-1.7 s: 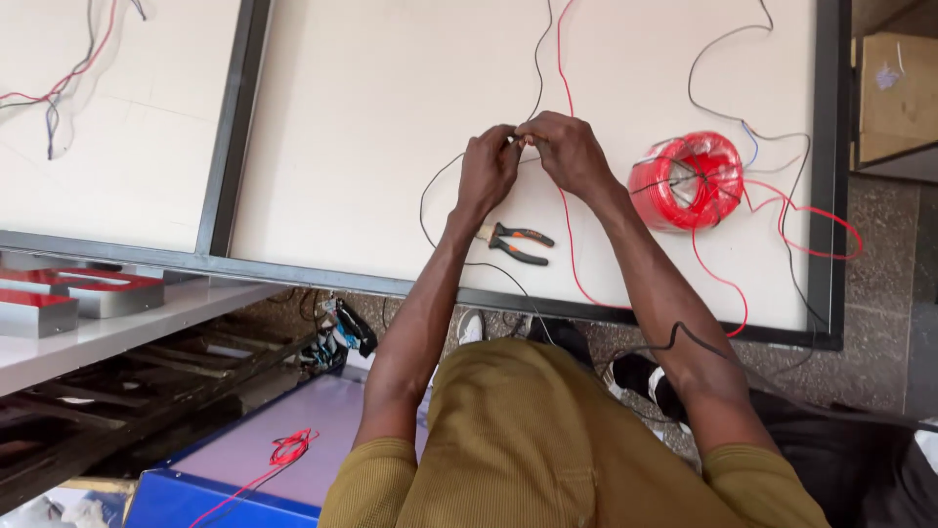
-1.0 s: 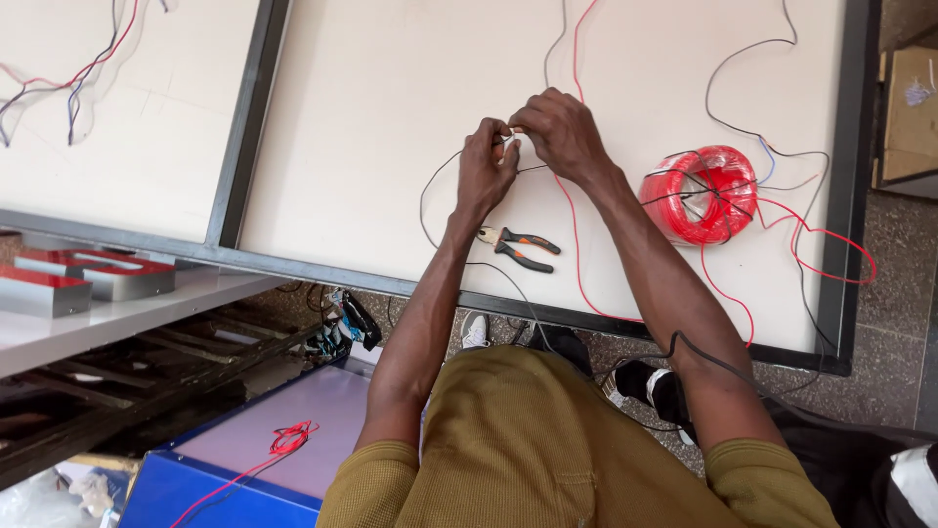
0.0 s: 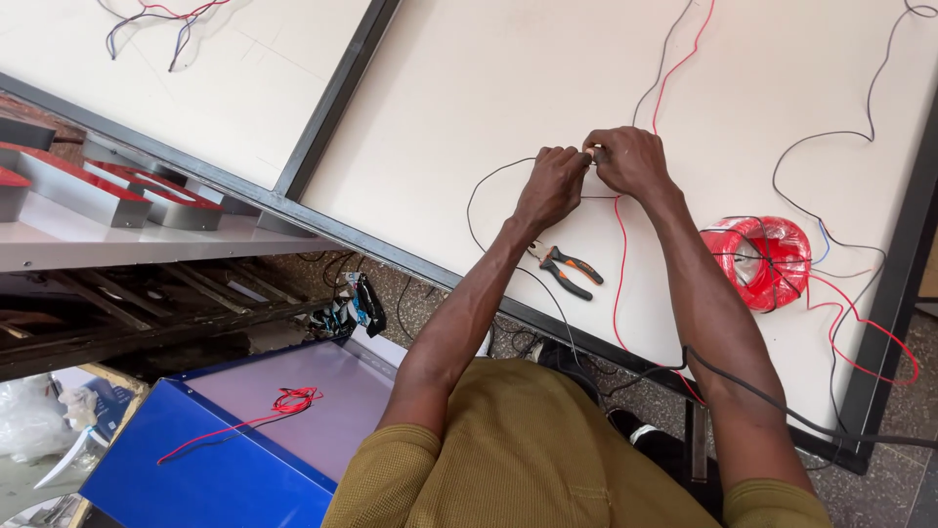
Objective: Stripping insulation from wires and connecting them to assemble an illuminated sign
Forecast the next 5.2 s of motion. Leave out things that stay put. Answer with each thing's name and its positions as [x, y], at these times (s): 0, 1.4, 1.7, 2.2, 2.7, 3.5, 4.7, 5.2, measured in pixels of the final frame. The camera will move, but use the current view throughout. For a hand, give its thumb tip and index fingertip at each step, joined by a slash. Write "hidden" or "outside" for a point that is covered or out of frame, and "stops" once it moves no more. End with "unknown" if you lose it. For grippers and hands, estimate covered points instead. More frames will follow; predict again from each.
thin black wire: [589, 153] [589, 164] [594, 157] [581, 162] [583, 161] [588, 160] [574, 167] [585, 162]
right hand: [593, 150]/[592, 154] [594, 154]/[594, 157] [598, 156]/[595, 159] [585, 177]/[582, 154] [591, 167]/[590, 161] [603, 161]/[594, 151] [591, 165]/[580, 164] [592, 176]/[591, 158]

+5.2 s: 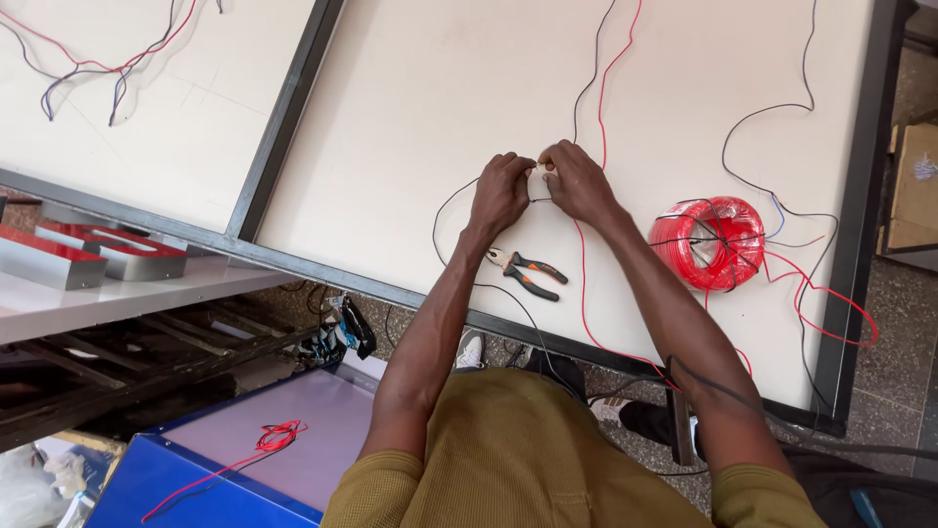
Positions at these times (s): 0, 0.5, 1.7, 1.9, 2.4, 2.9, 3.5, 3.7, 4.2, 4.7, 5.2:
thin black wire: [538, 166] [537, 163] [538, 165] [545, 164] [538, 167] [537, 160] [541, 162] [518, 157] [543, 183] [522, 185] [496, 172]
thin red wire: [582, 252] [582, 252] [582, 252] [582, 252] [582, 252] [582, 252] [582, 252] [582, 252] [586, 239] [580, 230] [592, 323]
left hand: [527, 170]/[536, 167] [529, 173]/[536, 172] [533, 166]/[535, 169] [541, 168]/[540, 173] [535, 169]/[536, 171] [532, 168]/[534, 170] [531, 171]/[533, 168] [516, 163]/[516, 157] [539, 180]/[526, 164] [517, 189]/[526, 189] [494, 176]/[501, 173]
right hand: [547, 179]/[543, 161] [547, 165]/[546, 164] [547, 162]/[548, 165] [549, 163]/[550, 171] [548, 164]/[542, 166] [544, 179]/[539, 153] [553, 155]/[545, 155] [556, 191]/[556, 167] [592, 253]/[580, 234] [578, 253]/[577, 228] [605, 320]/[591, 325]

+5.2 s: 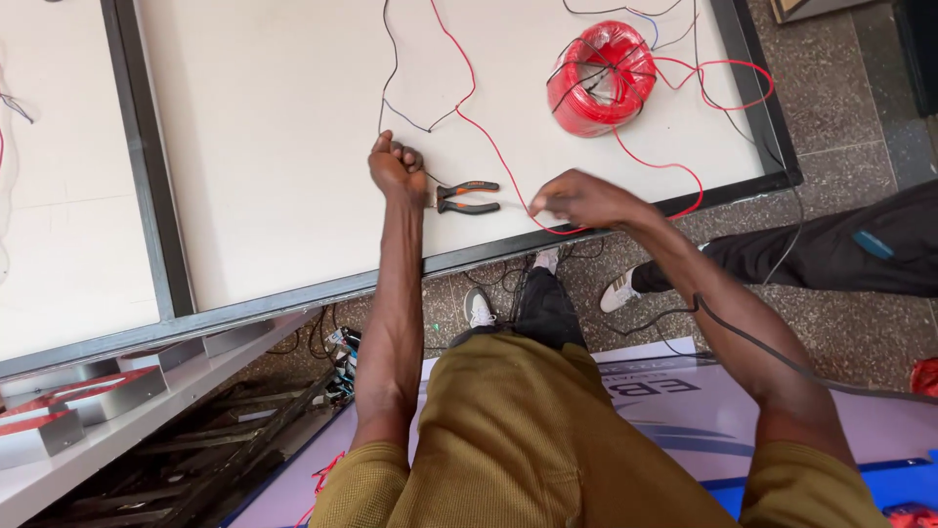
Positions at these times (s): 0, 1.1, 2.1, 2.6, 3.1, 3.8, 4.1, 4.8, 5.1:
black and orange pliers: [459, 197] [453, 203] [498, 208] [588, 210] [623, 127] [709, 226] [822, 56] [562, 6] outside
coil of red wire: [602, 79] [602, 79] [602, 79] [602, 79] [602, 79] outside outside outside outside
thin black wire: [383, 132] [529, 189] [565, 185] [641, 132] [583, 149] [814, 275] outside stops
left hand: [383, 138]/[387, 131] [488, 186]/[446, 187] [502, 194]/[497, 197] [608, 218]/[601, 221] [651, 129]/[638, 129] [742, 215]/[739, 223] [875, 17]/outside outside outside
right hand: [539, 203]/[531, 215] [555, 196]/[538, 203] [619, 228]/[577, 184] [725, 138]/[662, 145] [690, 22]/[683, 18] outside outside outside outside

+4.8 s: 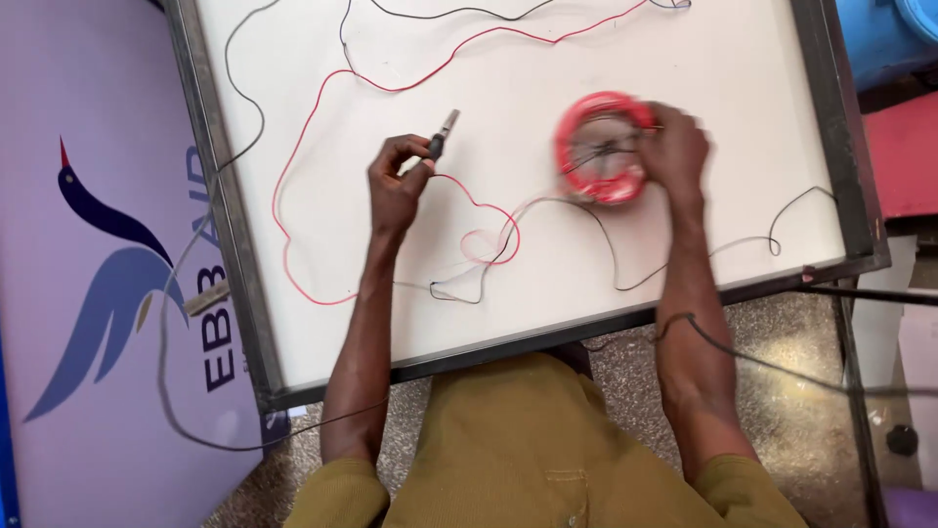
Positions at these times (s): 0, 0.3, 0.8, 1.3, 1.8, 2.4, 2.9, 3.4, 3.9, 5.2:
black and orange pliers: [435, 144] [486, 135] [666, 108] [466, 225] [530, 241] [586, 222] [551, 245] [444, 251] [438, 248] [408, 94]
coil of red wire: [605, 147] [683, 123] stops
thin black wire: [215, 183] [215, 183] [319, 391] [320, 367] [320, 367] [204, 187] [299, 179] [387, 252] [365, 231] [372, 166]
thin red wire: [315, 299] [315, 299] [315, 299] [433, 250] [460, 239] [491, 239] [414, 225] stops
left hand: [429, 162]/[423, 154] [489, 154]/[477, 144] [316, 385]/[313, 361] [404, 247]/[398, 239] [377, 217]/[400, 209] [256, 165]/[217, 143] [293, 194]/[313, 191] [415, 316]/[416, 297] [345, 180]/[352, 160] [370, 173]/[375, 151]
right hand: [641, 137]/[640, 107] [563, 126]/[545, 119] [652, 122]/[650, 75] [460, 257]/[432, 226] [507, 252]/[509, 250] [556, 238]/[553, 210] [507, 260]/[503, 232] [404, 259]/[403, 246] [404, 269]/[404, 261] [369, 70]/[371, 79]

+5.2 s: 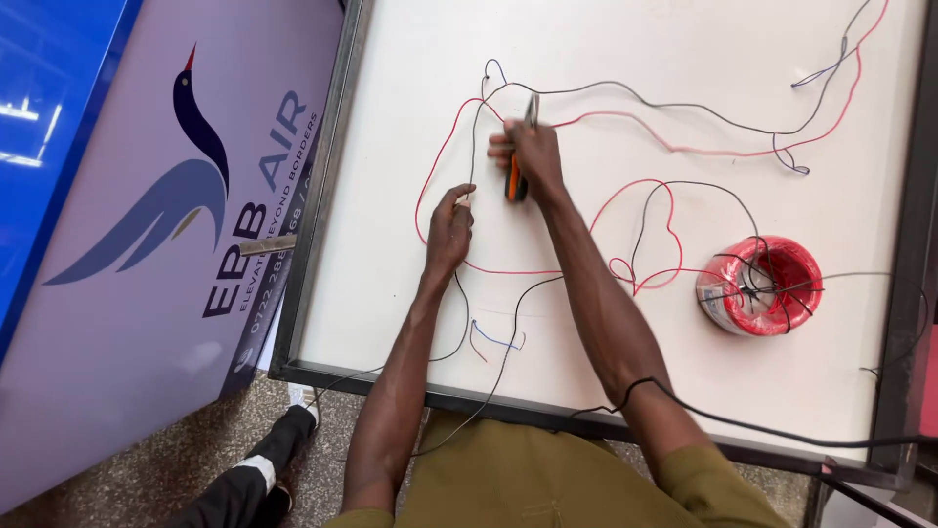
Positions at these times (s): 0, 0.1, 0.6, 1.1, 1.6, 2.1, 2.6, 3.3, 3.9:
black and orange pliers: [523, 150] [520, 196] [514, 326] [529, 324] [519, 339] [502, 344] [511, 330] [514, 310] [523, 331]
thin black wire: [469, 202] [467, 195] [470, 189] [418, 230] [433, 185] stops
thin red wire: [498, 271] [498, 271] [470, 299] [496, 290] [499, 282] [485, 275] [468, 275] [471, 280] [442, 227]
left hand: [463, 206]/[476, 189] [466, 199]/[478, 182] [466, 175]/[475, 161] [412, 243]/[405, 216] [493, 225]/[497, 220] [477, 185]/[476, 152] [454, 163]/[460, 127] [467, 178]/[479, 145] [550, 145]/[541, 106]
right hand: [505, 121]/[501, 127] [499, 169]/[498, 169] [486, 316]/[488, 299] [518, 323]/[535, 326] [521, 337]/[523, 334] [508, 350]/[504, 343] [507, 338]/[497, 321] [494, 321]/[517, 284] [581, 122]/[614, 75]

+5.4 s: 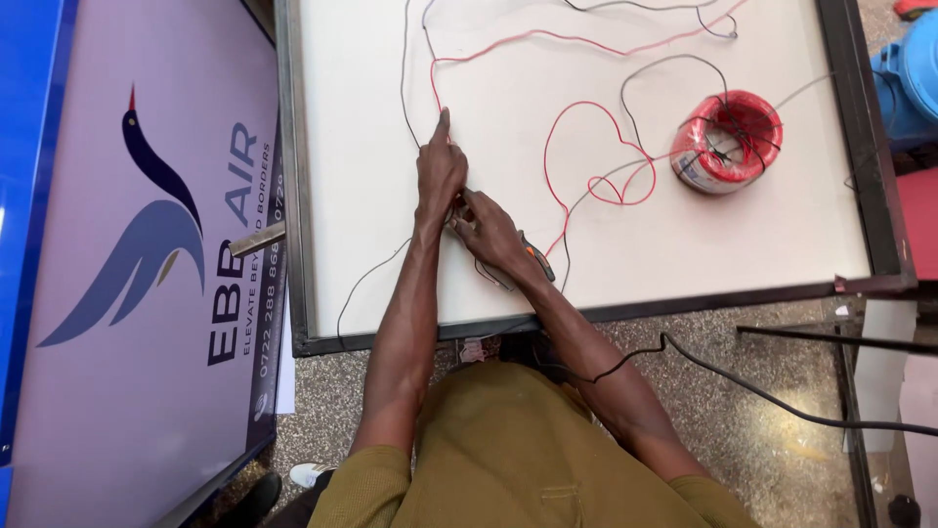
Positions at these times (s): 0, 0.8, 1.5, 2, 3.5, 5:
coil of red wire: [727, 141] [727, 141] [727, 141] [727, 141] [727, 141] [724, 208]
thin red wire: [444, 117] [465, 163] [497, 194] [489, 227] [538, 274] [529, 253]
left hand: [450, 147]/[444, 108] [444, 110]/[429, 74] [449, 108]/[435, 73] [480, 185]/[486, 159] [510, 263]/[509, 258] [503, 247]/[511, 227]
right hand: [457, 221]/[456, 190] [488, 196]/[472, 168] [551, 267]/[543, 251] [543, 280]/[535, 272] [589, 267]/[585, 263] [694, 270]/[728, 243]

